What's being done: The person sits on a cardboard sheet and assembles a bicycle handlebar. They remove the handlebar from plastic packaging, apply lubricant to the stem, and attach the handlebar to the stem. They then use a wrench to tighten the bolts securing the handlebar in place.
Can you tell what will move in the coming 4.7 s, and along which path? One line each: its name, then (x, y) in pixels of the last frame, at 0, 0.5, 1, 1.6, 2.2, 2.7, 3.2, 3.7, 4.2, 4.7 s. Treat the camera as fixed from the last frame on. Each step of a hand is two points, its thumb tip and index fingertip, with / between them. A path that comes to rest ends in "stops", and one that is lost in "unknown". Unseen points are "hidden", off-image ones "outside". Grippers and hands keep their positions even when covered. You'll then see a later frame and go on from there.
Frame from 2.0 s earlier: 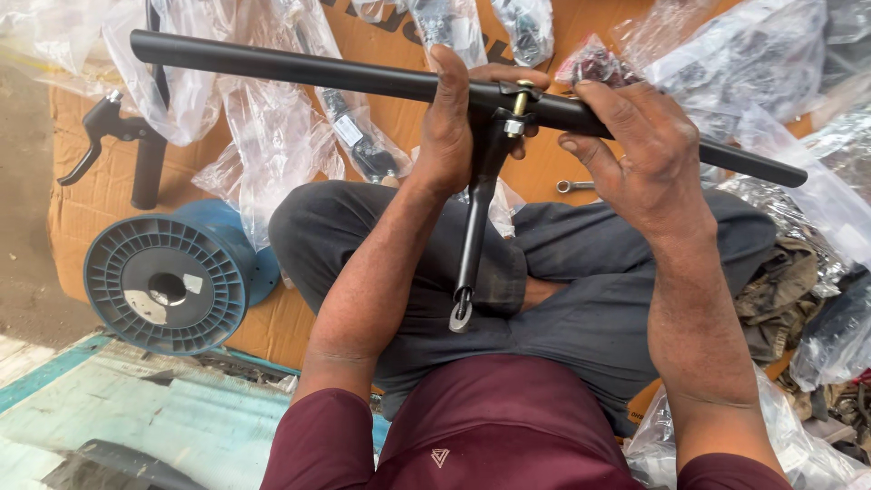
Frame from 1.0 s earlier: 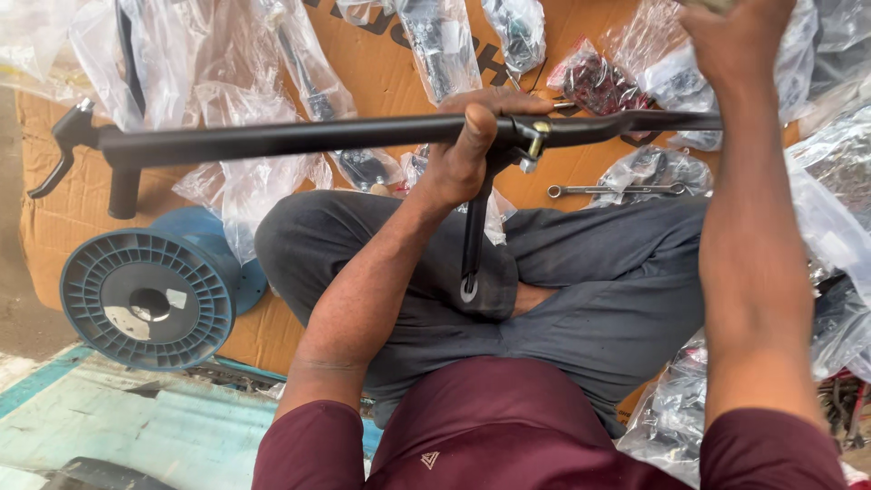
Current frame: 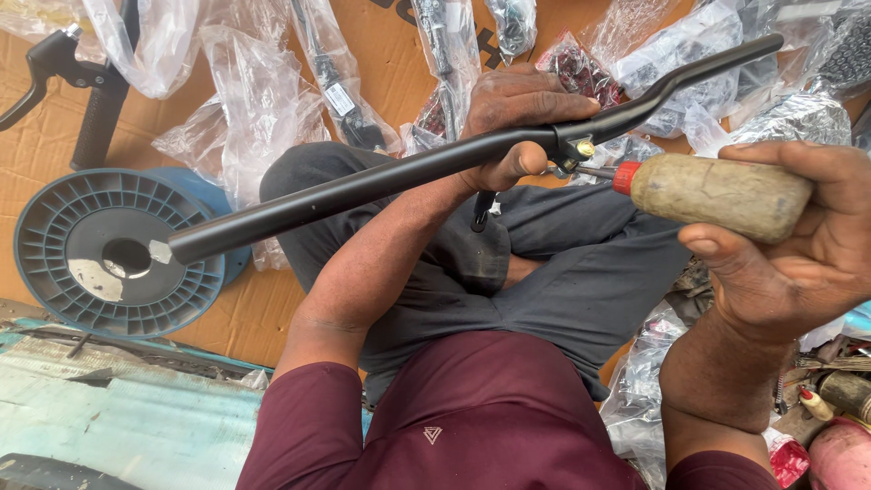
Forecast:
black handlebar with stem: (555, 140) (556, 139) (555, 139) (557, 120) (563, 120) (516, 91) (513, 93) (541, 77) (464, 45) (434, 45)
oil bottle with red cap: (710, 195) (693, 190) (698, 189) (688, 174) (685, 182) (769, 143) (758, 213) (753, 246) (750, 266) hidden
left hand: (533, 169)/(587, 107) (536, 175)/(585, 109) (537, 170)/(586, 109) (553, 133)/(582, 92) (555, 119)/(580, 93) (515, 78)/(539, 65) (501, 69)/(532, 59) (538, 85)/(545, 49) (390, 34)/(471, 12) (347, 14)/outside
right hand: (684, 224)/(777, 165) (665, 221)/(756, 157) (678, 218)/(760, 156) (665, 201)/(737, 142) (660, 213)/(741, 148) (744, 144)/(735, 104) (627, 48)/(633, 29) (640, 96)/(654, 86) (709, 281)/(734, 252) (703, 357)/(716, 337)

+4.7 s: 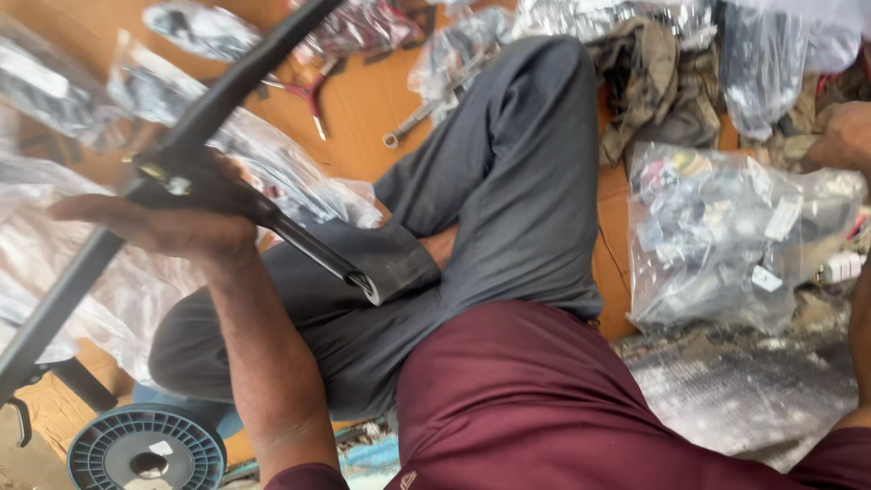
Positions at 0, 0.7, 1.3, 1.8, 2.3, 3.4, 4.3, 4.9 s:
black handlebar with stem: (170, 163) (199, 168) (130, 165) (140, 110) (163, 106) (152, 129) (224, 65) (207, 54)
oil bottle with red cap: hidden hidden outside hidden hidden (253, 15) stops
silver ring wrench: (435, 105) (435, 105) (435, 105) (435, 105) (435, 105) (379, 102) (403, 8) (305, 105)
left hand: (62, 224)/(131, 135) (110, 227)/(180, 121) (46, 227)/(120, 129) (38, 148)/(145, 78) (84, 135)/(182, 80) (33, 73)/(168, 120) outside/(215, 64) outside/(227, 59)
right hand: (755, 154)/(760, 121) (590, 15)/outside outside unknown

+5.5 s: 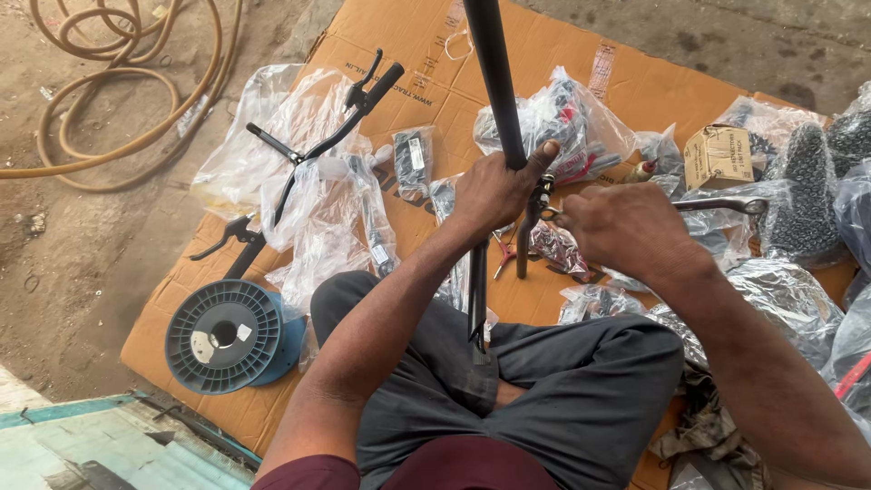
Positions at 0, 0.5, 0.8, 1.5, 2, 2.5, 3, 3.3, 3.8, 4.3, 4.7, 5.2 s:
black handlebar with stem: (524, 184) (525, 186) (528, 183) (538, 187) (537, 191) (537, 196) (535, 195) (531, 185) (538, 176) (530, 178) (529, 183) (516, 181)
silver ring wrench: (660, 207) (656, 197) (543, 231) (677, 225) (598, 252) (673, 233) (571, 269) (658, 226) (600, 243) (550, 240) (589, 236) (609, 210)
left hand: (551, 148)/(522, 193) (553, 147)/(525, 193) (557, 156)/(527, 193) (568, 164)/(534, 204) (567, 160)/(529, 204) (575, 162)/(538, 202) (566, 158)/(531, 192) (567, 158)/(532, 196) (563, 162)/(529, 194) (570, 161)/(532, 198) (561, 158)/(531, 196) (555, 147)/(528, 188)
right hand: (564, 213)/(578, 215) (570, 209)/(581, 213) (518, 226)/(522, 228) (561, 227)/(590, 232) (548, 224)/(557, 227) (575, 237)/(599, 243) (539, 247)/(546, 251) (568, 217)/(581, 231) (552, 232)/(566, 239) (545, 227)/(539, 243) (549, 216)/(559, 222) (562, 213)/(584, 219)

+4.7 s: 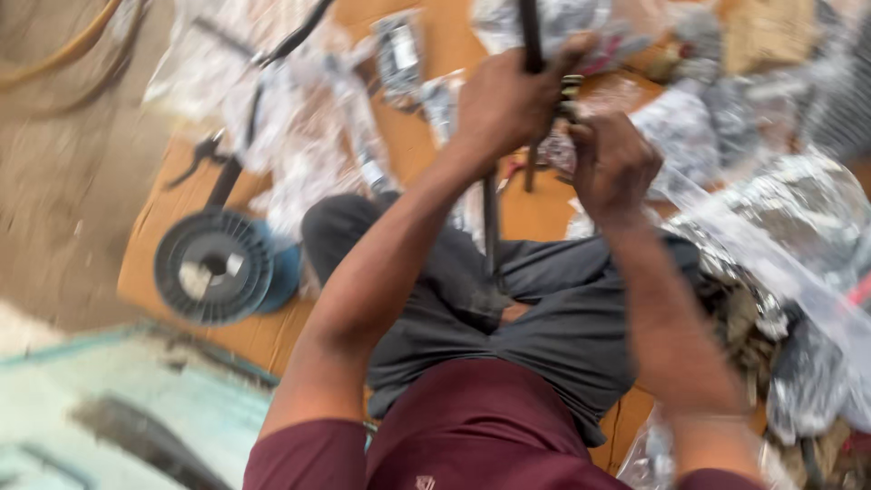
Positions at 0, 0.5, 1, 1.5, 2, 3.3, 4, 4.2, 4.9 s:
black handlebar with stem: (542, 84) (526, 83) (522, 83) (533, 81) (501, 76) (552, 164) (546, 195) (548, 196) (546, 235)
silver ring wrench: (612, 147) (665, 107) (602, 126) (643, 118) (568, 162) (538, 233) stops
left hand: (584, 47)/(544, 100) (578, 32)/(541, 90) (576, 37)/(540, 90) (586, 36)/(545, 95) (536, 23)/(510, 86) (417, 137)/(416, 124) (410, 185)/(397, 178) (407, 159)/(408, 150) (537, 242)/(533, 214)
right hand: (565, 125)/(576, 132) (581, 120)/(608, 126) (564, 115)/(570, 114) (580, 125)/(598, 129) (560, 150)/(555, 162) (691, 238)/(694, 224) (673, 258)/(704, 255) (673, 262)/(714, 267) (652, 301)/(682, 305)

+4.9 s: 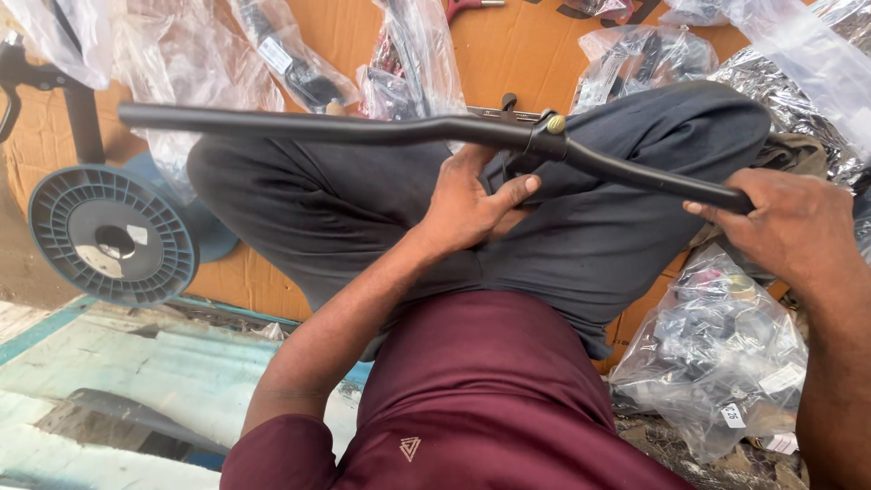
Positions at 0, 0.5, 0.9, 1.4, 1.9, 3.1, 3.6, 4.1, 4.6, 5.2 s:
black handlebar with stem: (542, 142) (540, 163) (557, 193) (534, 79) (363, 73) (370, 35) (382, 36) (399, 38) (422, 58) (417, 55)
silver ring wrench: (517, 114) (517, 114) (517, 114) (523, 106) (528, 97) (471, 100) (523, 55) (495, 87) (560, 59) (481, 102)
left hand: (533, 180)/(521, 128) (549, 186)/(549, 138) (554, 198)/(562, 154) (537, 125)/(527, 76) (402, 25)/(382, 34) (344, 17)/(395, 26) (363, 27)/outside (367, 20)/outside (406, 33)/(454, 10) (400, 28)/(456, 11)
right hand: (691, 206)/(731, 204) (722, 209)/(740, 217) (730, 214)/(757, 223) (663, 226)/(702, 198) (525, 107)/(533, 90) (434, 110)/(454, 97) (465, 86)/(471, 66) (459, 100)/(475, 106) (483, 88)/(509, 76) (460, 109)/(465, 111)

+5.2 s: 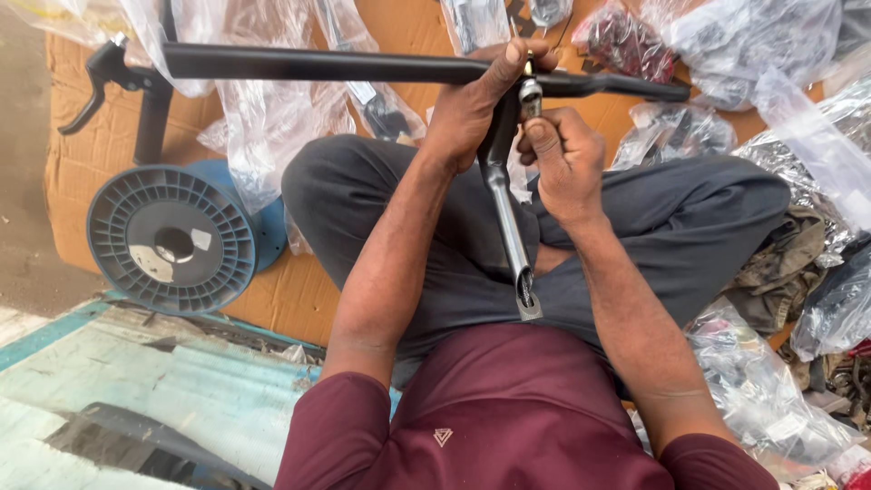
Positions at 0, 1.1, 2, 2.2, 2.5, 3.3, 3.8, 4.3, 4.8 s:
silver ring wrench: (538, 129) (589, 83) (618, 98) (626, 102) (553, 132) (648, 84) (690, 80) (695, 79) (755, 147)
left hand: (513, 50)/(544, 48) (535, 59)/(559, 62) (535, 54)/(557, 53) (536, 57)/(560, 57) (532, 57)/(556, 57) (515, 37)/(540, 43) (520, 34)/(530, 46) (481, 32)/(545, 53) (468, 35)/(552, 51)
right hand: (536, 126)/(532, 132) (578, 118)/(607, 109) (585, 113)/(601, 99) (573, 122)/(590, 105) (548, 120)/(551, 113) (625, 69)/(620, 60) (609, 96)/(646, 79) (640, 93)/(656, 65) (778, 126)/(761, 112)

